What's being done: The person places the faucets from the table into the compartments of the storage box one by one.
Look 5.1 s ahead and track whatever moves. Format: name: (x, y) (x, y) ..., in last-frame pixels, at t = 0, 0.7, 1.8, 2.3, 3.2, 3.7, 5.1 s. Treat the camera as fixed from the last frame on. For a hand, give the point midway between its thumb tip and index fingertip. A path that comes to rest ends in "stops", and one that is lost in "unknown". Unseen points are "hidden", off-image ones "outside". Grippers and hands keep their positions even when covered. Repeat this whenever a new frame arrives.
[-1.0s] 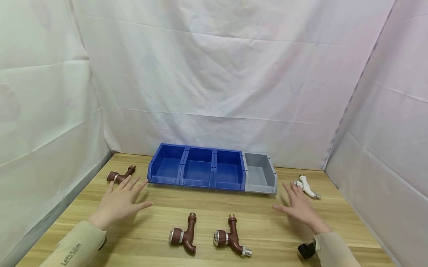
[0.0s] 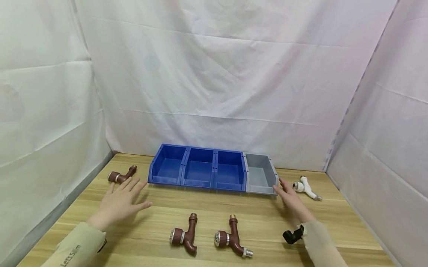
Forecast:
left hand: (147, 193) (148, 193) (134, 189) (131, 184) (124, 180) (124, 181) (126, 184)

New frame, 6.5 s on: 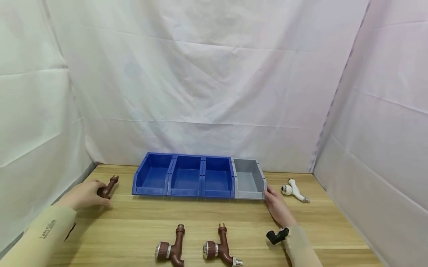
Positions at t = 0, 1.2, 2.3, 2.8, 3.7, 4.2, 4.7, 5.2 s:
brown faucet: (107, 190) (112, 182) (119, 177) (123, 175) (133, 173) (137, 172) (140, 170) (143, 169)
left hand: (107, 200) (111, 195) (120, 188) (125, 184) (135, 180) (138, 181) (141, 178) (144, 176)

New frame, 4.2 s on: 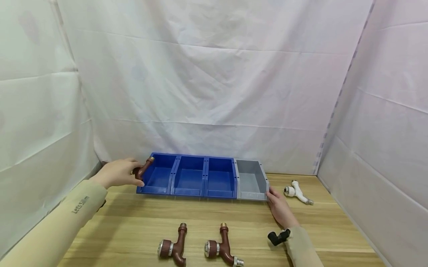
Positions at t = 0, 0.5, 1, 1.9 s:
brown faucet: (141, 171) (144, 169) (147, 168) (151, 168)
left hand: (142, 179) (145, 177) (148, 175) (153, 175)

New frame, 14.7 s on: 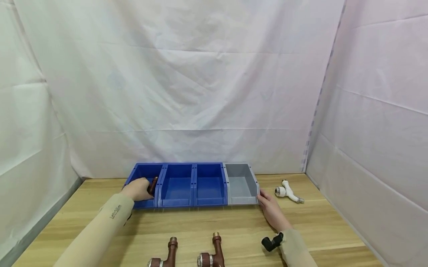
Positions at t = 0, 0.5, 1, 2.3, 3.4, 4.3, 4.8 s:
left hand: (149, 199) (149, 198) (149, 198) (149, 198) (154, 191) (184, 260) (184, 264)

